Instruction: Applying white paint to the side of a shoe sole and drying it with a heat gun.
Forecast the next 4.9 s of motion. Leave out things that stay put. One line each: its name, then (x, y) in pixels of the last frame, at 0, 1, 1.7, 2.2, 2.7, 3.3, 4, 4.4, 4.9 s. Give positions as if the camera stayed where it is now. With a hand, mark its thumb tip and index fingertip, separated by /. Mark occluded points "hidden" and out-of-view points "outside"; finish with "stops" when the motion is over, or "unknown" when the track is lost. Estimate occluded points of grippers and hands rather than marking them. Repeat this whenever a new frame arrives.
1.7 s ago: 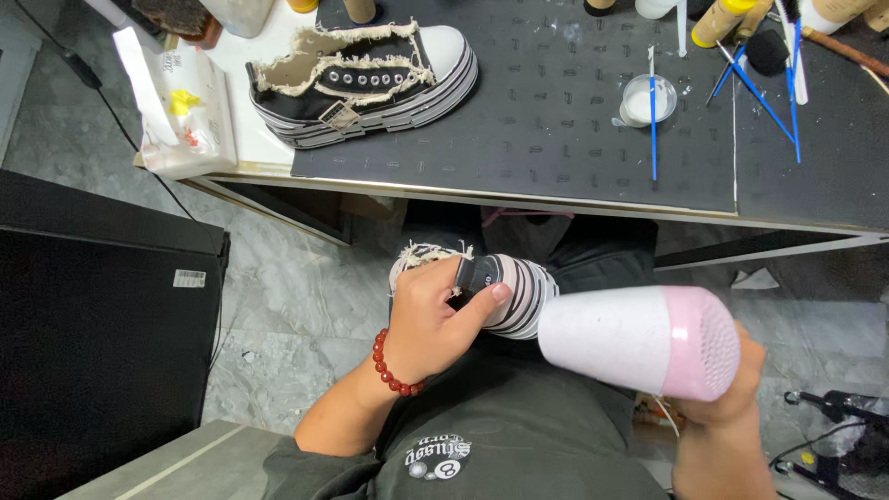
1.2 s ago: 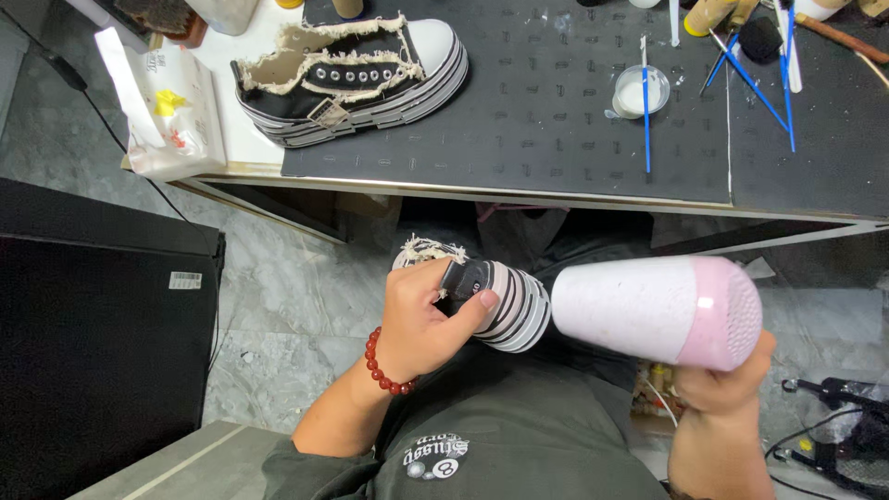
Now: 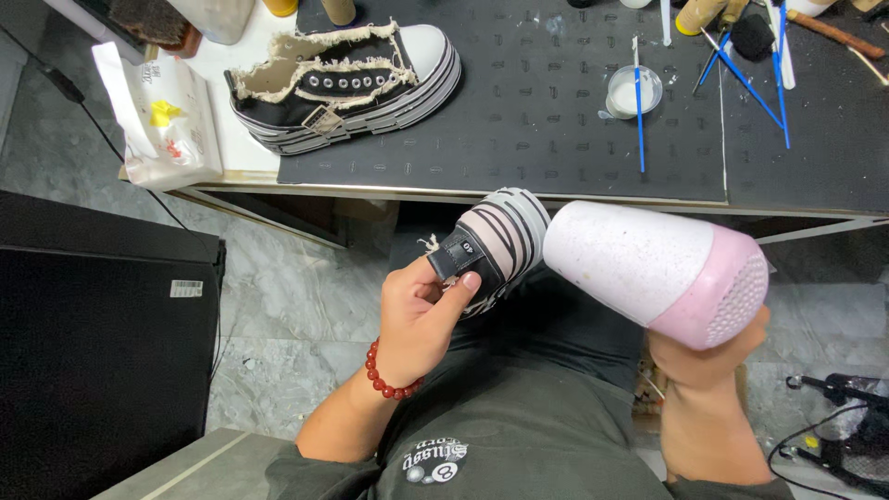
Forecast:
white and pink hair dryer: (656, 271) (636, 255) (634, 294) (625, 310) (633, 309) (651, 295) (655, 276) (627, 290) (635, 281)
black frayed platform sneaker with pinkish trim: (489, 253) (489, 240) (499, 261) (504, 251) (499, 256) (487, 248) (456, 261) (449, 260) (443, 260)
left hand: (473, 279)/(483, 253) (488, 307)/(492, 256) (453, 276)/(468, 212) (449, 287)/(478, 212) (412, 303)/(474, 219) (434, 340)/(481, 239) (483, 338)/(495, 291) (498, 326)/(473, 343) (510, 324)/(472, 347)
right hand: (638, 287)/(691, 245) (615, 285)/(650, 250) (606, 306)/(651, 279) (616, 300)/(648, 276) (613, 304)/(650, 275) (625, 312)/(667, 271) (642, 306)/(681, 259) (642, 305)/(671, 264) (644, 301)/(678, 259)

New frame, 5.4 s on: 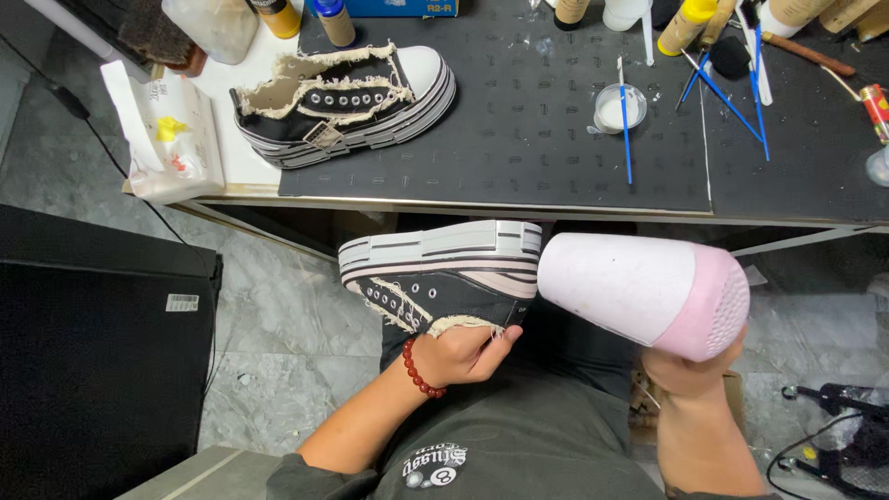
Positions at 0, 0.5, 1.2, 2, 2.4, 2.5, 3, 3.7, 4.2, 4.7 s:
white and pink hair dryer: (646, 292) (660, 280) (667, 269) (656, 257) (627, 288) (656, 263) (636, 289) (620, 277) (638, 259) (659, 247)
black frayed platform sneaker with pinkish trim: (444, 275) (447, 274) (449, 274) (494, 252) (495, 258) (498, 260) (496, 257) (490, 255) (492, 247) (502, 251)
left hand: (515, 337)/(480, 356) (524, 338)/(494, 354) (503, 331)/(471, 350) (489, 318)/(484, 247) (479, 324)/(480, 239) (479, 324)/(480, 237) (476, 313)/(479, 231) (479, 311)/(479, 229) (482, 311)/(478, 234) (503, 321)/(498, 248)
right hand: (645, 303)/(695, 261) (646, 294)/(691, 258) (647, 299)/(672, 268) (632, 297)/(659, 259) (620, 298)/(656, 260) (621, 301)/(667, 257) (610, 305)/(647, 260) (605, 294)/(635, 256) (607, 300)/(634, 261) (612, 288)/(657, 236)

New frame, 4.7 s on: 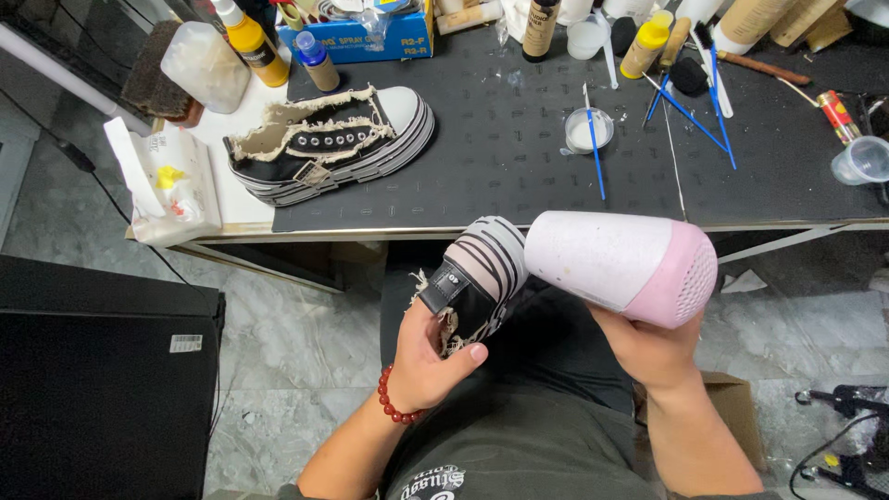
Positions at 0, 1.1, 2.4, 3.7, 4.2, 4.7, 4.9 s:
white and pink hair dryer: (622, 265) (607, 253) (600, 321) (554, 230) (542, 197) (563, 225) (586, 259)
black frayed platform sneaker with pinkish trim: (475, 281) (445, 284) (462, 293) (436, 289) (432, 294) (440, 291) (441, 284)
left hand: (481, 348)/(472, 278) (479, 334)/(467, 330) (423, 260)/(438, 242) (467, 324)/(460, 320) (472, 339)/(464, 340) (458, 325)/(454, 313) (450, 319)/(448, 297)
right hand: (584, 307)/(618, 255) (598, 309)/(612, 280) (589, 328)/(606, 303) (595, 263)/(606, 226) (569, 258)/(575, 205) (595, 260)/(610, 223) (610, 276)/(617, 244)

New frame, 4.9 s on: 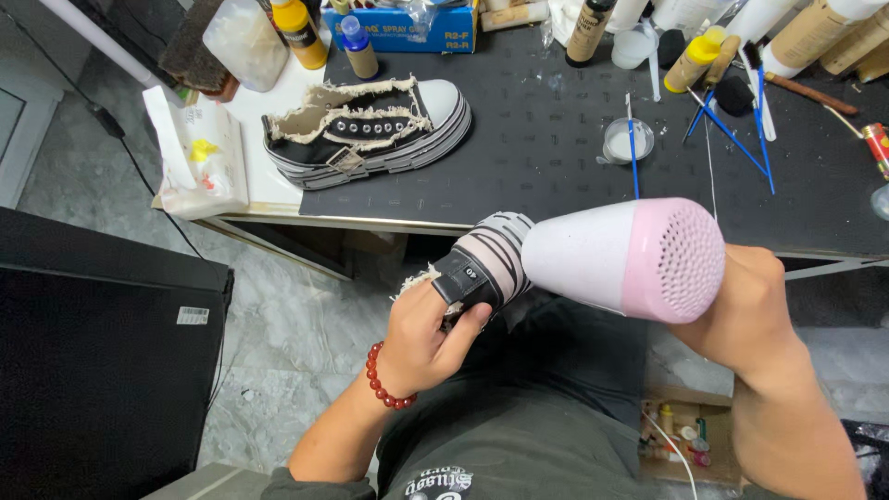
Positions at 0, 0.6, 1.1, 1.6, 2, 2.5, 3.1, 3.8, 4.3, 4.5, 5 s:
white and pink hair dryer: (625, 258) (650, 278) (614, 298) (632, 297) (643, 322) (658, 369) (666, 360) (679, 324) (643, 324) (627, 314) (615, 310)
black frayed platform sneaker with pinkish trim: (478, 268) (478, 262) (479, 261) (477, 269) (479, 282) (479, 282) (471, 282) (454, 323) (442, 329) (445, 329) (459, 331)
left hand: (483, 305)/(484, 282) (440, 221)/(450, 221) (440, 204)/(467, 196) (432, 203)/(460, 197) (435, 218)/(462, 203) (436, 283)/(451, 253) (475, 338)/(467, 318) (494, 391)/(476, 390) (485, 406)/(466, 408) (480, 406)/(465, 413) (481, 409)/(474, 413)
right hand: (648, 278)/(662, 245) (610, 297)/(627, 265) (592, 317)/(616, 280) (609, 318)/(626, 280) (605, 331)/(622, 293) (619, 354)/(639, 316) (619, 343)/(641, 303) (635, 348)/(658, 306) (640, 356)/(656, 311) (640, 362)/(653, 317) (631, 338)/(647, 293)

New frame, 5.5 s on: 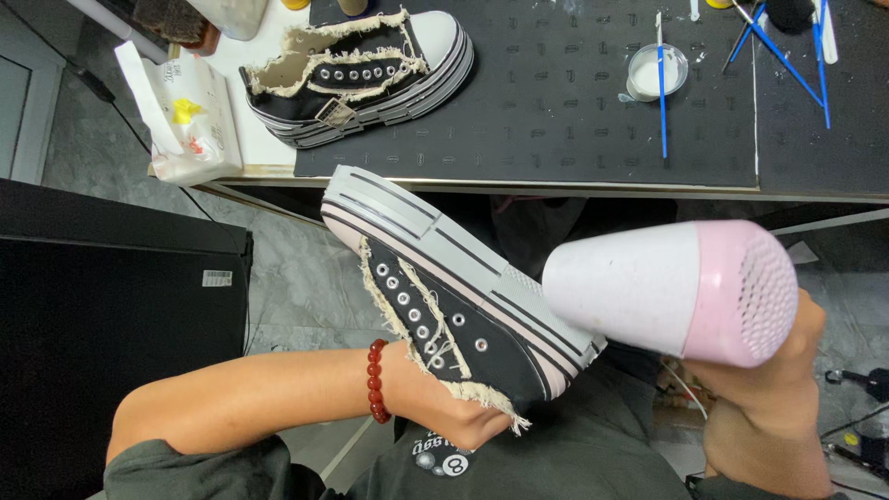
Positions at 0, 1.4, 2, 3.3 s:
white and pink hair dryer: (672, 290) (667, 295) outside outside
black frayed platform sneaker with pinkish trim: (458, 294) (467, 261) (457, 244) (546, 141)
left hand: (482, 382)/(473, 388) (437, 304)/(437, 270) (443, 302)/(428, 254) (561, 75)/outside
right hand: (656, 317)/(704, 253) (621, 293)/(653, 259) (854, 158)/outside (630, 206)/(527, 209)

